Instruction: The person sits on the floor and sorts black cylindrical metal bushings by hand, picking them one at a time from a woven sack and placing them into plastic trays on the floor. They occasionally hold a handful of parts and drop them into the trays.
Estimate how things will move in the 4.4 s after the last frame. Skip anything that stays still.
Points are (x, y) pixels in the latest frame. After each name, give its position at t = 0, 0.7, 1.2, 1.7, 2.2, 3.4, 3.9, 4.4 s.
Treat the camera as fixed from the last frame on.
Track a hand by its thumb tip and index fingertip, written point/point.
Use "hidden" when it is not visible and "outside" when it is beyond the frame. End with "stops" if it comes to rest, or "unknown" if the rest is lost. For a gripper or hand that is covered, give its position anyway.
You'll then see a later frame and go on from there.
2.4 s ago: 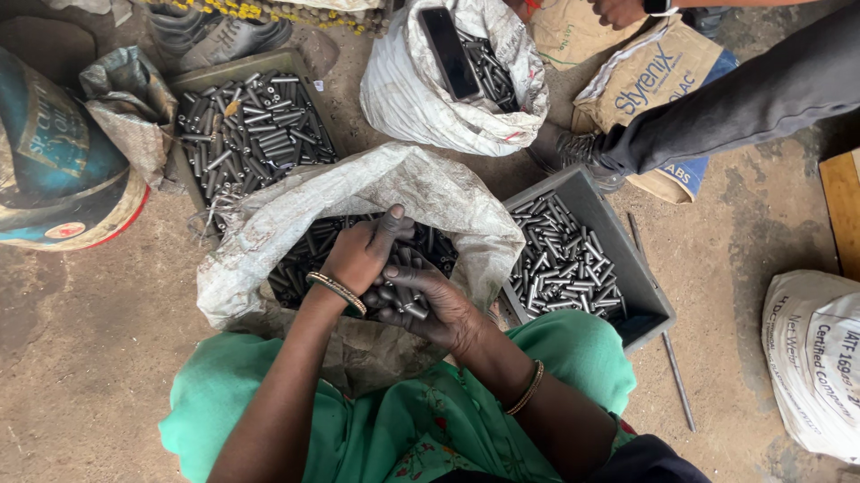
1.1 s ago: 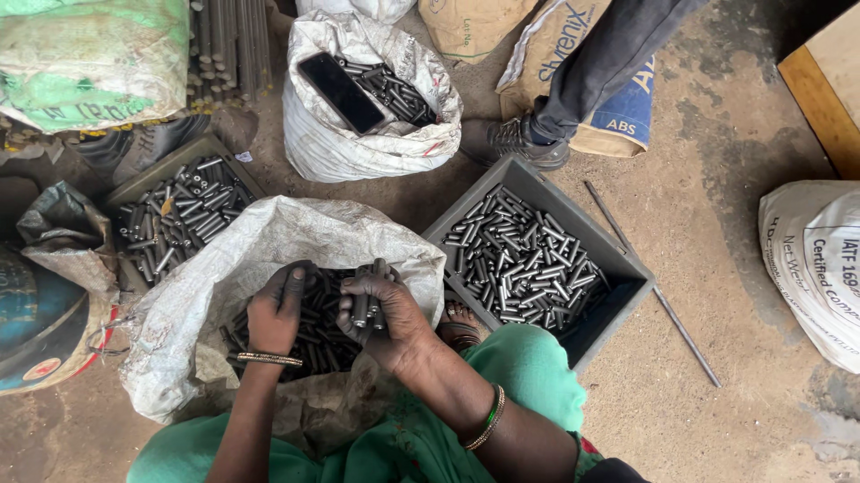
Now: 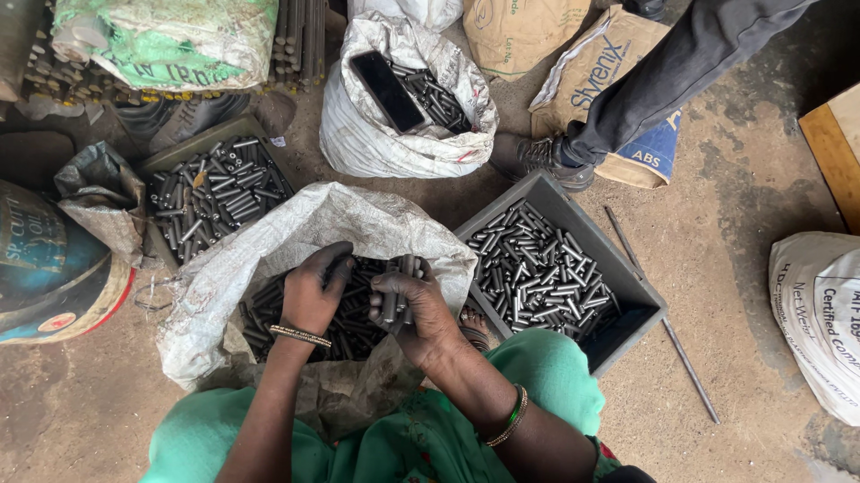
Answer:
handful of metal bushings: (398, 295) (387, 303) (390, 304) (388, 303) (389, 305) (466, 214) (464, 219) (415, 274)
left hand: (350, 263)/(347, 245) (344, 264)/(340, 245) (352, 266)/(349, 248) (352, 271)/(349, 251) (354, 275)/(351, 252) (346, 286)/(337, 253) (348, 291)/(335, 254) (424, 339)/(376, 234)
right hand: (378, 282)/(392, 267) (369, 292)/(388, 272) (368, 292)/(384, 282) (365, 294)/(379, 282) (366, 297)/(377, 285) (450, 185)/(457, 165) (450, 189)/(451, 184) (403, 258)/(402, 255)

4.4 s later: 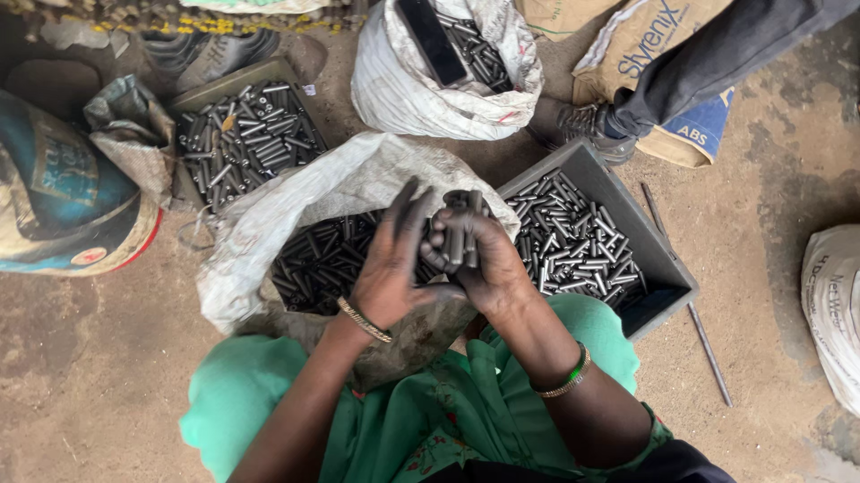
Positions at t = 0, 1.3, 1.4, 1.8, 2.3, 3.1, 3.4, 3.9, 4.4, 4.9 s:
handful of metal bushings: (457, 233) (477, 296) (491, 251) (476, 197) (486, 192) (486, 201) (492, 199) (513, 254) (691, 353) (700, 377)
left hand: (460, 299)/(422, 187) (452, 336)/(430, 230) (428, 284)/(384, 202) (346, 227)/(316, 199) (343, 229)/(321, 208) (336, 233)/(314, 214) (337, 235)/(316, 213) (349, 232)/(329, 209) (348, 225)/(326, 202) (334, 224)/(317, 202)
right hand: (446, 216)/(444, 213) (467, 282)/(467, 255) (474, 229)/(482, 212) (463, 170)/(466, 169) (475, 170)/(482, 153) (474, 177)/(485, 154) (487, 170)/(492, 166) (513, 227)/(520, 219) (628, 327)/(700, 323) (640, 353)/(708, 351)

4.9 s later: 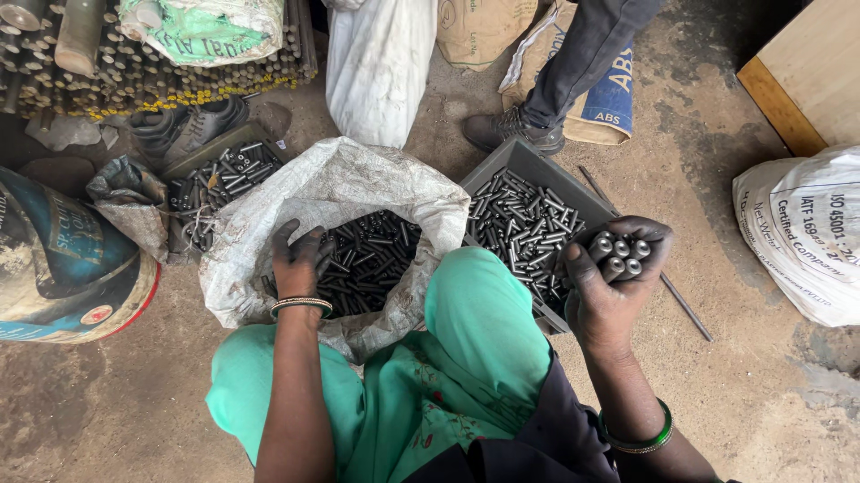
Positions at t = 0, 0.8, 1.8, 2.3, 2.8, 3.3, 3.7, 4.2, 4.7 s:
handful of metal bushings: (619, 255) (640, 310) (696, 299) (648, 276) hidden hidden hidden hidden hidden
left hand: (315, 235)/(299, 222) (295, 239)/(272, 228) (281, 240)/(255, 229) (280, 243)/(262, 230) (287, 248)/(275, 238) (343, 262)/(331, 257) (410, 309)/(396, 270) (412, 313)/(425, 280) (408, 300)/(423, 288)
right hand: (572, 251)/(619, 234) (651, 293)/(632, 263) (646, 274)/(662, 254) (661, 231)/(668, 238) (621, 164)/(596, 193) (418, 144)/(414, 134) (522, 139)/(516, 136) (537, 150)/(535, 153) (522, 153)/(522, 156)

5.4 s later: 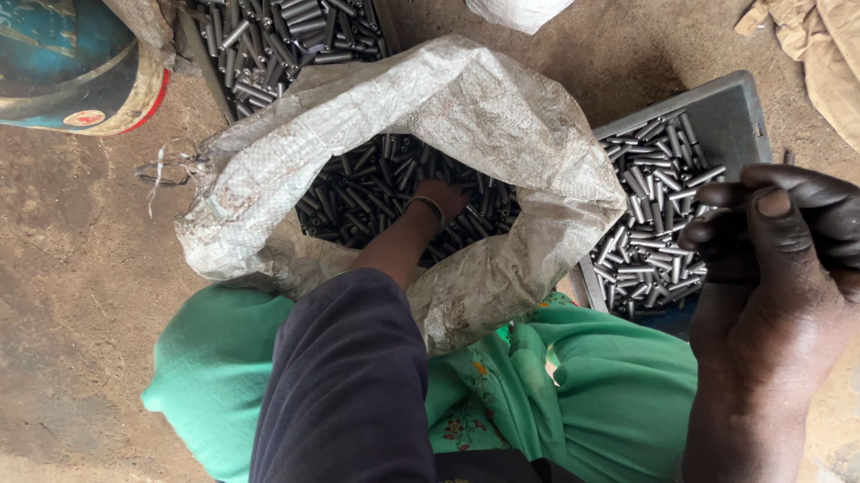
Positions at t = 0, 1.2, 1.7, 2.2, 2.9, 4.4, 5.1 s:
handful of metal bushings: hidden (445, 208) (458, 184) (447, 192) (451, 216) (502, 235) (535, 242)
left hand: (459, 201)/(466, 196) (471, 186)/(465, 185) (483, 198)/(444, 143) (451, 170)/(435, 116) (447, 164)/(467, 139) (377, 138)/(472, 115) (381, 126)/(491, 85)
right hand: (766, 202)/(756, 205) (501, 146)/(481, 139) (485, 141)/(450, 161) (483, 139)/(441, 157) (474, 163)/(447, 177) (437, 240)/(534, 179) (481, 239)/(592, 200)

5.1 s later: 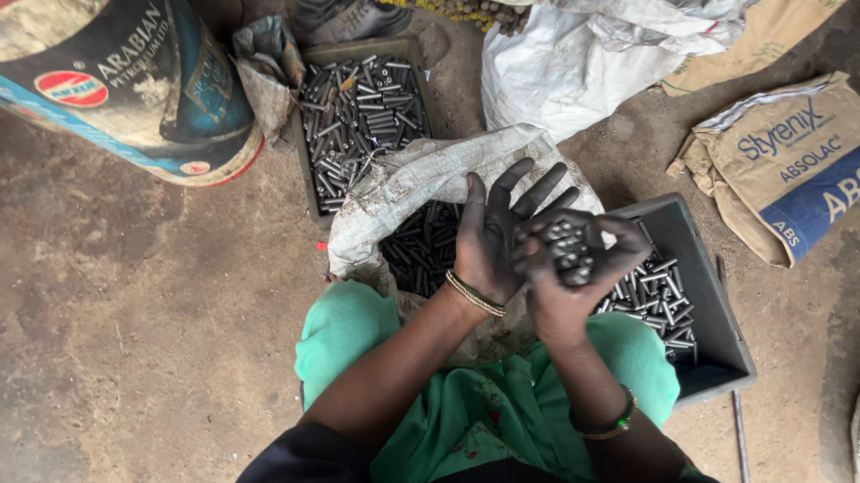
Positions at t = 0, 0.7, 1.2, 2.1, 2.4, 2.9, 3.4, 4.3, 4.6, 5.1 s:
handful of metal bushings: (568, 250) (717, 388) outside outside outside outside outside hidden hidden hidden
left hand: (465, 178)/(532, 165) (441, 153)/(459, 148) (376, 144)/(391, 144) (373, 146)/(387, 150) (371, 147)/(387, 151) (367, 147)/(380, 151) (363, 146)/(374, 149) (416, 187)/(408, 167) (449, 209)/(434, 196) (473, 273)/(429, 240)
right hand: (532, 247)/(604, 223) (712, 372)/(774, 349) outside outside outside outside outside (796, 243)/(773, 229) (653, 185)/(654, 176) (687, 210)/(684, 208)

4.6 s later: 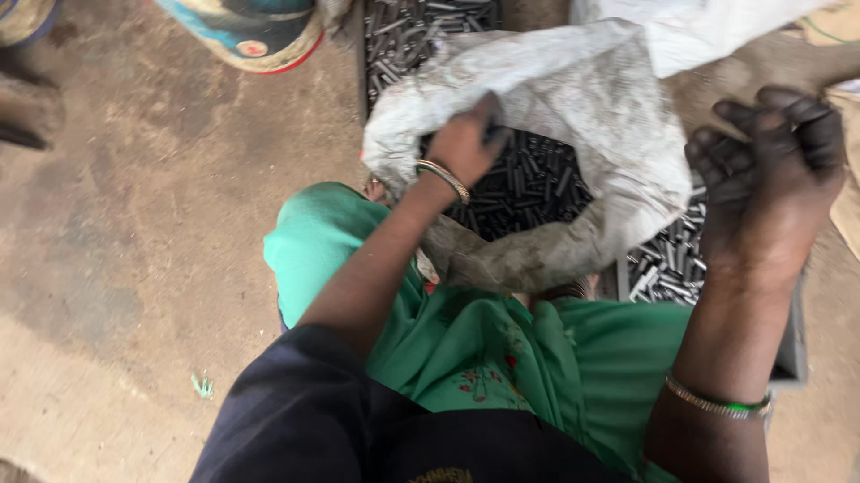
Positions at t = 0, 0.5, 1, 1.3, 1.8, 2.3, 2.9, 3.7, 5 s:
left hand: (503, 135)/(490, 117) (515, 213)/(476, 171) (506, 230)/(476, 185) (494, 240)/(484, 187) (495, 246)/(492, 213) (462, 244)/(498, 197) (461, 246)/(500, 206) (468, 237)/(505, 215) (490, 229)/(497, 197)
right hand: (757, 129)/(763, 118) (791, 169)/(787, 167) (812, 238)/(799, 228) (798, 226)/(787, 220) (785, 194)/(777, 192) (775, 184)/(769, 179) (757, 188)/(740, 185) (752, 191)/(739, 187) (728, 177)/(719, 167)

